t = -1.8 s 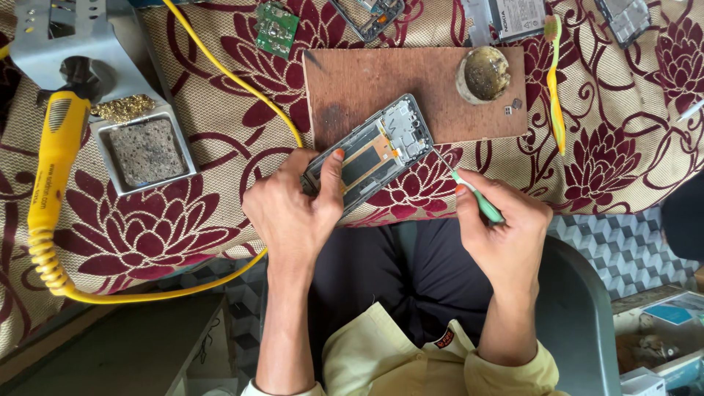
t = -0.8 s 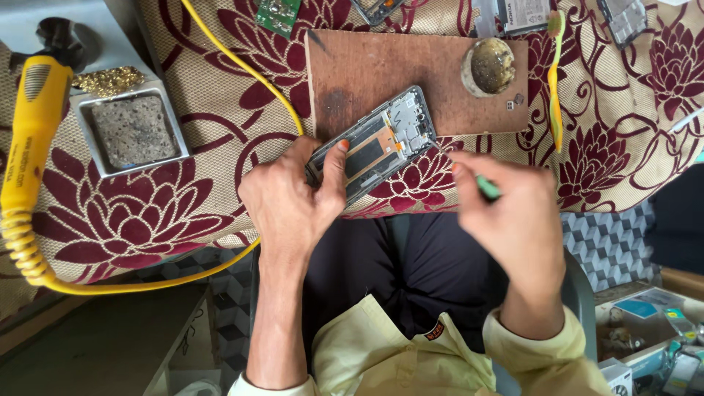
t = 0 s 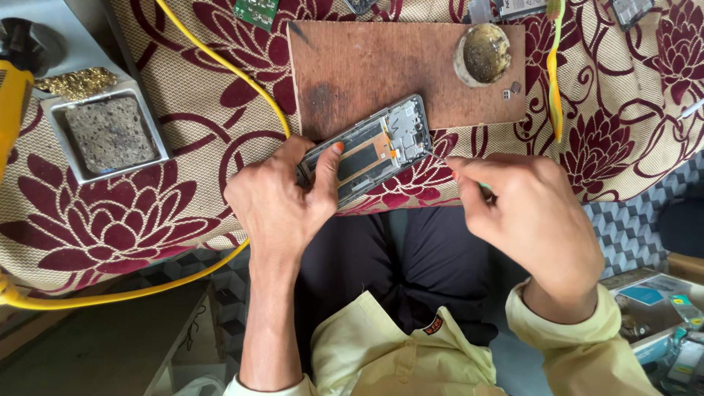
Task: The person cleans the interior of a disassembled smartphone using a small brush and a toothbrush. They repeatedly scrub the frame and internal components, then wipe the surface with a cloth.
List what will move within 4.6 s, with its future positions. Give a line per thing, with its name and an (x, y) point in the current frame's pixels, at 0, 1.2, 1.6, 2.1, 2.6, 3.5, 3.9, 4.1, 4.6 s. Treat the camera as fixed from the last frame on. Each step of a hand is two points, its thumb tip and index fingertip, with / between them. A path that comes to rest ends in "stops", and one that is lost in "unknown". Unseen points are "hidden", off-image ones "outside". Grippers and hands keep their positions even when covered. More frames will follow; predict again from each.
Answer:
small green and white screwdriver: (466, 180) (455, 180) (461, 173) (461, 171) (462, 163) (460, 171) (458, 173) (450, 180) (453, 175)
right hand: (459, 179)/(453, 162) (448, 179)/(443, 157) (458, 174)/(451, 152) (457, 172)/(448, 156) (462, 171)/(442, 152) (457, 172)/(448, 155) (450, 175)/(443, 156) (451, 182)/(441, 166) (455, 178)/(437, 161)

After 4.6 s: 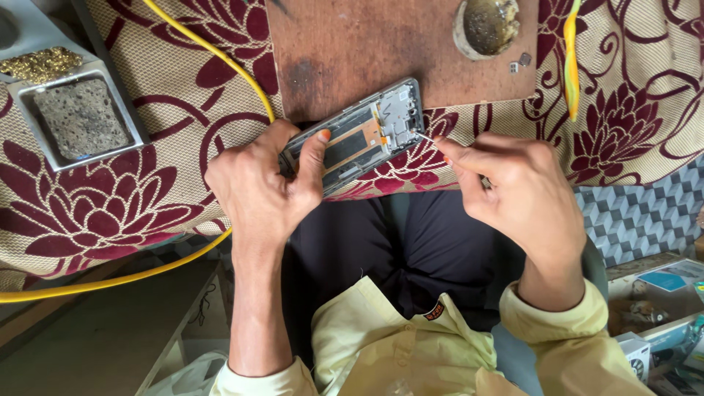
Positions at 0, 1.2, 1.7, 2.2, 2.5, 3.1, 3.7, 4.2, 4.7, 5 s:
disassembled smartphone frame: (353, 140) (361, 134) (361, 186) (360, 186) (358, 184) (356, 185) (361, 185) (359, 179) stops
small green and white screwdriver: (456, 160) (438, 119) (399, 141) (404, 173) (399, 167) (389, 174) (398, 177) (419, 196) (406, 198) (407, 192)
left hand: (322, 132)/(300, 141) (327, 167)/(333, 158) (365, 219)/(376, 172) (313, 192)/(362, 159) (310, 189)/(363, 158) (311, 189)/(355, 156) (314, 186)/(358, 156) (309, 185)/(377, 156) (311, 179)/(364, 152) (306, 174)/(364, 150)
right hand: (459, 162)/(440, 143) (424, 141)/(434, 115) (400, 151)/(398, 129) (402, 173)/(405, 151) (398, 169)/(400, 145) (391, 178)/(392, 146) (378, 164)/(387, 159) (412, 180)/(417, 158) (405, 181)/(408, 160) (405, 178)/(407, 160)

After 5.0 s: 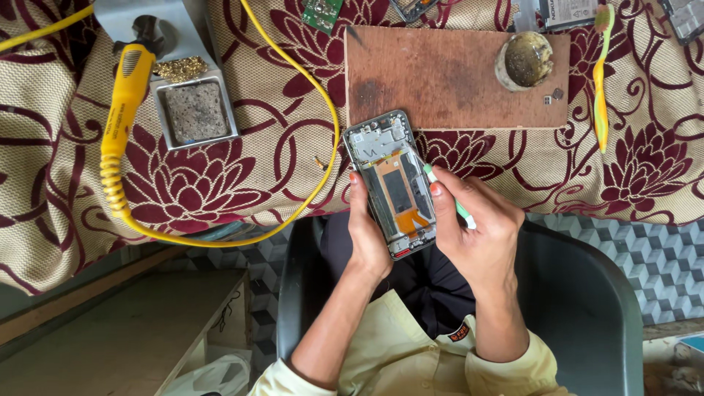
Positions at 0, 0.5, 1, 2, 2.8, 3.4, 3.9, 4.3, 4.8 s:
small green and white screwdriver: (440, 186) (440, 181) (444, 175) hidden (435, 170) (435, 170) (455, 171) (441, 172) (450, 166)
left hand: (350, 176)/(402, 164) (352, 176)/(400, 162) (345, 175)/(424, 177) (348, 171)/(426, 175) (353, 169)/(425, 169) (350, 170)/(427, 171) (348, 171)/(433, 176) stops
right hand: (438, 181)/(442, 166) (443, 189)/(443, 167) (444, 185)/(448, 152) (433, 149)/(427, 140) (417, 152)/(420, 140) (469, 115)/(478, 121) (462, 168)/(454, 138) (457, 169)/(447, 142) (466, 171)/(451, 142)

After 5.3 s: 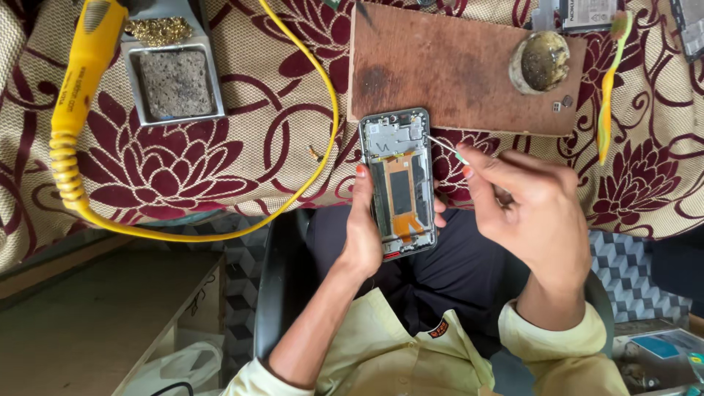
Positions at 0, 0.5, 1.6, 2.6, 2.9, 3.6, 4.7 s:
small green and white screwdriver: (468, 163) (462, 156) (457, 147) (459, 108) (448, 116) (477, 91) (537, 88)
right hand: (475, 172)/(468, 145) (472, 174)/(457, 141) (466, 167)/(461, 140) (423, 141)/(425, 116) (425, 139)/(426, 128) (442, 119)/(442, 119) (482, 110)/(484, 107)

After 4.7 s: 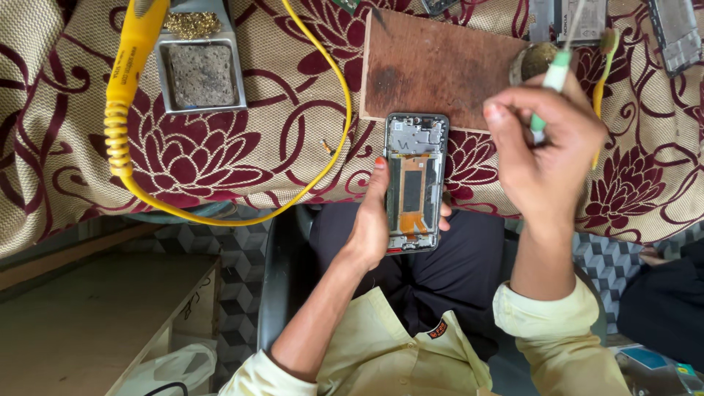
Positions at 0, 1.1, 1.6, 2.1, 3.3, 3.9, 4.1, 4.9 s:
small green and white screwdriver: (556, 76) (466, 100) (486, 107) (490, 120) hidden (481, 132) (489, 127) (585, 156)
right hand: (496, 103)/(497, 101) (437, 124)/(438, 113) (452, 124)/(452, 117) (455, 139)/(456, 131) (642, 11)/outside (478, 171)/(475, 148) (489, 147)/(475, 143) (575, 163)/(597, 131)

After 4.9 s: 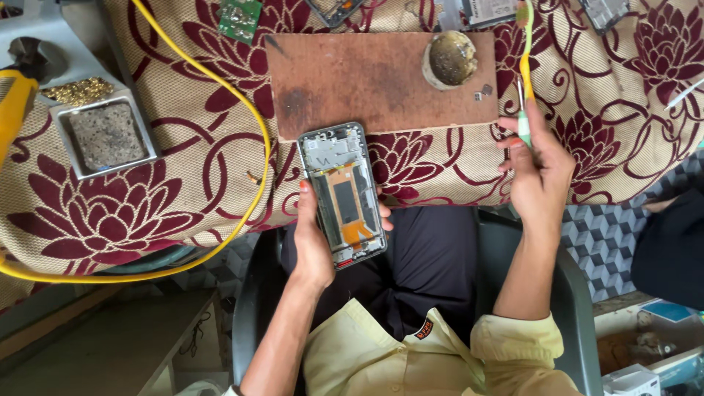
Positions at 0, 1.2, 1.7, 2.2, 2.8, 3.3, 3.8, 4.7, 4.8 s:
small green and white screwdriver: (524, 129) (389, 197) (387, 197) (386, 191) (388, 190) (390, 191) (388, 191) (382, 189) (380, 187)
left hand: (295, 183)/(372, 186) (302, 198)/(355, 185) (309, 197)/(361, 185) (305, 195)/(354, 177) (301, 195)/(350, 178) (305, 194)/(350, 177) stops
right hand: (516, 138)/(529, 102) (388, 199)/(379, 176) (383, 198)/(379, 175) stops

